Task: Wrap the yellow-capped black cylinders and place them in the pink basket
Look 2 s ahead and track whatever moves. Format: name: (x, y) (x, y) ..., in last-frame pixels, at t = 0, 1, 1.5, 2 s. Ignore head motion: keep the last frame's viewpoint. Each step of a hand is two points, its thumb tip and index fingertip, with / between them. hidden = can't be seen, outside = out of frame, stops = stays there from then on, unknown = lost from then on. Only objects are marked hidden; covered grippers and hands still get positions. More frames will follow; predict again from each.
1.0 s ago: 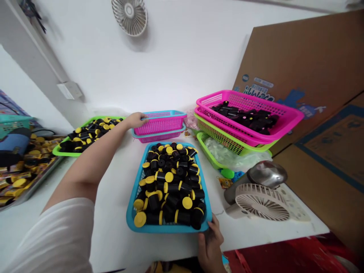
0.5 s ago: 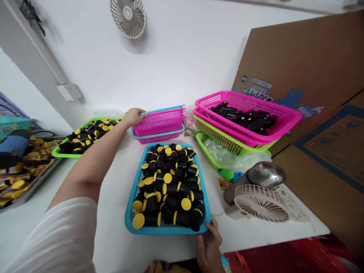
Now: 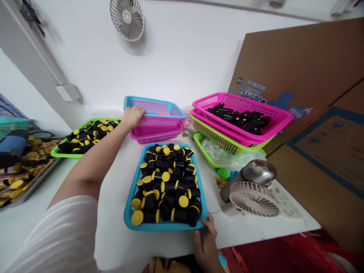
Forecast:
blue basket with small pink bits: (154, 111) (19, 265) (22, 244) (70, 132)
pink plastic basket: (155, 121) outside outside outside
left hand: (144, 119)/(145, 115) outside (25, 268)/(12, 270) (75, 161)/(60, 155)
right hand: (197, 229)/(199, 219) (195, 222)/(206, 210) (191, 226)/(206, 210) (188, 227)/(196, 218)

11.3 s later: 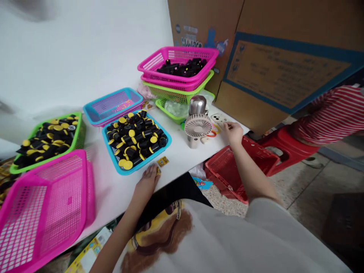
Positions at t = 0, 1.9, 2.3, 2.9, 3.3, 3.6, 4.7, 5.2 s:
yellow-capped black cylinder: hidden (124, 154) (120, 145) (110, 124) (107, 124) (109, 127) (104, 119) (101, 132)
yellow printed wrapper sleeve: hidden (100, 169) (108, 125) (104, 132) (98, 131) (103, 132) (97, 127) (102, 135)
left hand: (156, 175)/(155, 166) (99, 174)/(109, 178) (98, 130)/(113, 128) (93, 135)/(111, 132) (105, 130)/(110, 117) (114, 132)/(111, 122) (112, 125)/(94, 108) (113, 133)/(95, 123)
right hand: (222, 122)/(224, 120) (123, 160)/(124, 155) unknown

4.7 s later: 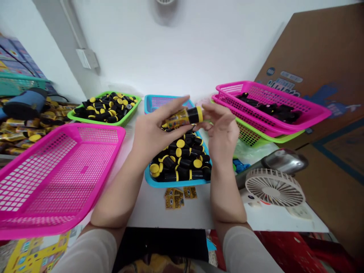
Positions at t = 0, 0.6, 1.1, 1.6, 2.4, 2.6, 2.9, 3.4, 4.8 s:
yellow-capped black cylinder: (191, 116) (174, 127) (170, 135) (172, 138) (160, 153) (165, 148) (174, 139) (136, 192) hidden
yellow printed wrapper sleeve: (177, 120) (173, 131) hidden hidden hidden hidden (170, 141) (132, 194) hidden
left hand: (188, 126)/(189, 100) (183, 134)/(174, 114) (186, 143)/(180, 115) (195, 140)/(181, 116) (184, 176)/(188, 130) unknown
right hand: (214, 119)/(197, 111) (171, 139)/(172, 116) (170, 154)/(163, 138) (176, 149)/(165, 143) (176, 165)/(152, 165) (172, 157)/(155, 153) (169, 137)/(165, 128) (143, 175)/(128, 179) (154, 166)/(154, 164)

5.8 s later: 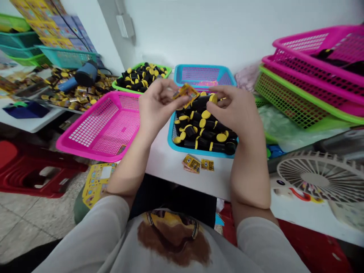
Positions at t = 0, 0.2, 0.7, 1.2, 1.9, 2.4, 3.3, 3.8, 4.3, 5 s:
yellow-capped black cylinder: (205, 102) (221, 91) (231, 79) (226, 84) (220, 82) (222, 90) (202, 82) (196, 88) (194, 98) (195, 94)
yellow printed wrapper sleeve: (187, 94) (206, 73) (209, 88) (207, 89) (203, 88) (210, 90) (200, 92) (194, 93) (193, 95) (192, 98)
left hand: (187, 99)/(178, 93) (202, 74)/(199, 65) (203, 90)/(209, 79) (200, 87)/(212, 78) (208, 98)/(203, 68) (211, 101)/(218, 79) (213, 90)/(207, 60) (208, 104)/(213, 63) unknown
right hand: (208, 106)/(205, 93) (224, 93)/(224, 83) (240, 71)/(242, 67) (233, 78)/(232, 73) (222, 89)/(227, 71) (214, 92)/(222, 88) (205, 99)/(197, 72) (198, 103)/(196, 80) (191, 114)/(188, 106) (195, 111)/(187, 99)

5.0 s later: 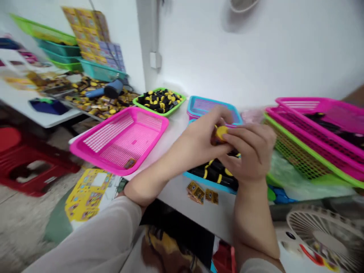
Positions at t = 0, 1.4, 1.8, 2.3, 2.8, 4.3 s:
yellow-capped black cylinder: (220, 134) hidden hidden hidden hidden (144, 162)
yellow printed wrapper sleeve: (216, 136) hidden hidden hidden hidden (144, 162)
yellow-capped black cylinder: hidden (216, 156) (216, 158) (218, 151) (261, 123) (243, 131)
yellow printed wrapper sleeve: hidden (196, 192) (196, 189) (204, 197) (237, 133) (225, 132)
left hand: (225, 146)/(229, 128) (187, 193)/(196, 189) (188, 197)/(198, 198) (194, 195)/(212, 194) (234, 142)/(253, 101) (237, 141)/(243, 94)
right hand: (215, 146)/(213, 137) (211, 161)/(208, 149) (213, 165)/(210, 155) (216, 156)/(213, 147) (253, 123)/(266, 117) (251, 136)/(254, 130)

